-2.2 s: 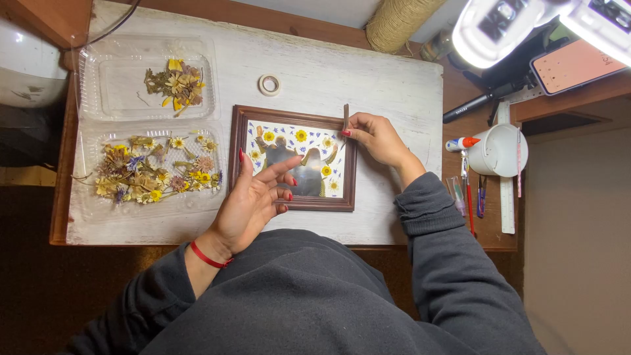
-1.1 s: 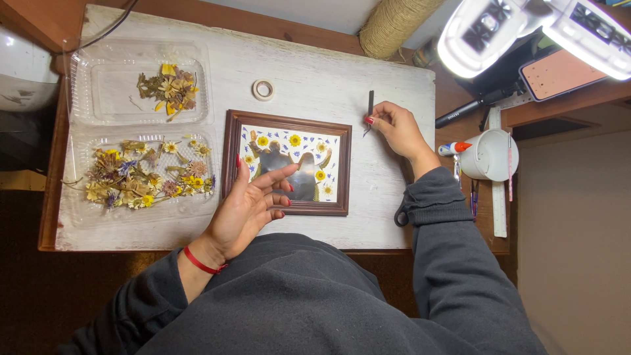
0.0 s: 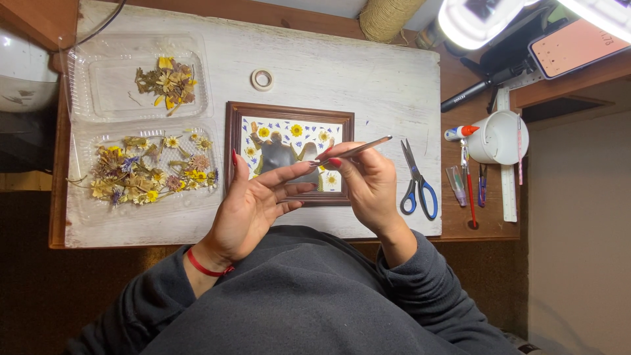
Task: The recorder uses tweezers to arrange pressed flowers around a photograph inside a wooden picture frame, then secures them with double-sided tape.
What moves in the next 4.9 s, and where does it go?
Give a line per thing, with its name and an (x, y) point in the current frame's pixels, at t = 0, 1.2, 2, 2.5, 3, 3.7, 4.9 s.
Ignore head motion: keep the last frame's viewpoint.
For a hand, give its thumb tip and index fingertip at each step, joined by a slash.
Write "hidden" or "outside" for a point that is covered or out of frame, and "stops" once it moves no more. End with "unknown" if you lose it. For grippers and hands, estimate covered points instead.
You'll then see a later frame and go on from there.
left hand: (234, 156)/(309, 168) (244, 159)/(309, 167) (251, 161)/(311, 166) (253, 163)/(311, 164) (259, 167)/(313, 166) (260, 165)/(315, 164) (269, 168)/(312, 158)

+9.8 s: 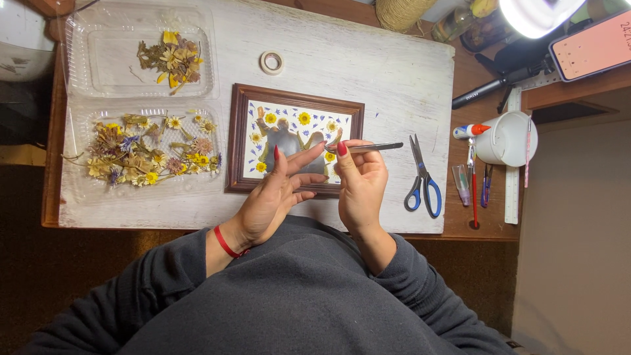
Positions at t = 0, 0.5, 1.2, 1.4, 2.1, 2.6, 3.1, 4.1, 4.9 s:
dark metal tweezers: (366, 148) (368, 152) (365, 150) (367, 150) (378, 126) stops
left hand: (276, 153)/(321, 147) (277, 154)/(321, 148) (275, 150)/(321, 147) (273, 148)/(317, 142) (319, 162)/(322, 147) (338, 155)/(345, 139) (342, 157)/(348, 138) stops
right hand: (343, 148)/(344, 145) (339, 151)/(345, 148) (342, 151)/(344, 149) (345, 151)/(347, 149) (362, 129)/(366, 129) stops

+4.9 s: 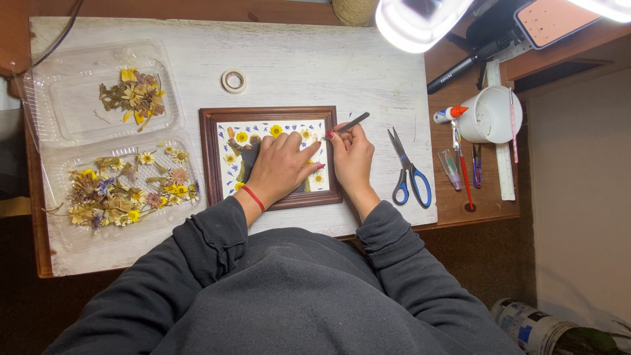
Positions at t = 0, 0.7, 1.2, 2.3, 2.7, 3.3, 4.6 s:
dark metal tweezers: (348, 125) (346, 127) (346, 126) (341, 132) (339, 131) (337, 130) (371, 98)
left hand: (320, 167)/(319, 144) (319, 168)/(319, 143) (321, 169)/(318, 146) (321, 169)/(316, 141) (321, 169)/(315, 142) (322, 170)/(315, 143) (294, 170)/(289, 150)
right hand: (333, 133)/(335, 130) (334, 132)/(336, 130) (333, 133)/(336, 130) (334, 133)/(334, 131) (331, 134)/(332, 131) (329, 134)/(331, 131) (355, 109)/(357, 106)

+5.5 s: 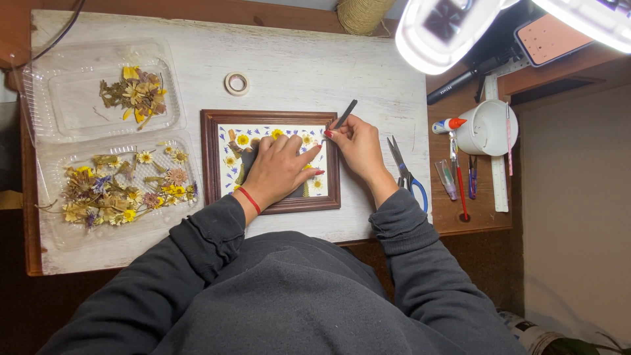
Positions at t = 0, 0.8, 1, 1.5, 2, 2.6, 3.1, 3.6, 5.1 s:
dark metal tweezers: (341, 119) (340, 120) (341, 121) (337, 123) (336, 124) (359, 101) (354, 114) stops
small roll of white tape: (237, 84) (237, 84) (237, 84) (237, 84) (237, 84) (238, 83) (269, 105) (284, 198) (280, 230)
left hand: (320, 174)/(318, 148) (322, 178)/(319, 145) (322, 178)/(319, 145) (321, 176)/(318, 146) (320, 175)/(317, 149) (234, 97)/(241, 89) (267, 117)/(267, 107) (276, 219)/(276, 208) (289, 251)/(287, 217)
right hand: (330, 132)/(332, 129) (330, 133)/(331, 129) (331, 133)/(332, 127) (328, 135)/(330, 130) (328, 136)/(329, 132) (360, 120)/(368, 107) (328, 133)/(330, 119) (285, 217)/(287, 180) (317, 215)/(321, 189)

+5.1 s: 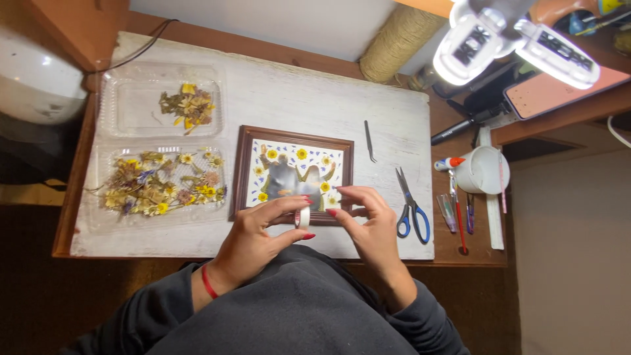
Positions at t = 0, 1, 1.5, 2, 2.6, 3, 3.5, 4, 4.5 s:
small roll of white tape: (303, 214) (304, 216) (305, 218) (307, 221) (310, 228) (310, 228) (310, 226) (282, 170) (284, 102)
blue-handled scissors: (410, 204) (404, 200) (364, 218) (363, 218) (359, 221) (358, 222) (358, 225) (396, 186) (400, 197)
left hand: (308, 235)/(309, 204) (308, 234)/(311, 204) (308, 232)/(312, 204) (309, 236)/(315, 210) (312, 242)/(319, 215) (312, 242)/(319, 215) (313, 241)/(320, 215) (296, 181)/(291, 142) (290, 114)/(291, 94)
right hand: (332, 212)/(337, 189) (407, 220)/(423, 206) (396, 243)/(378, 213) (390, 241)/(374, 212) (385, 243)/(369, 213) (386, 244)/(368, 214) (385, 244)/(366, 221) (388, 216)/(398, 182) (392, 219)/(415, 197)

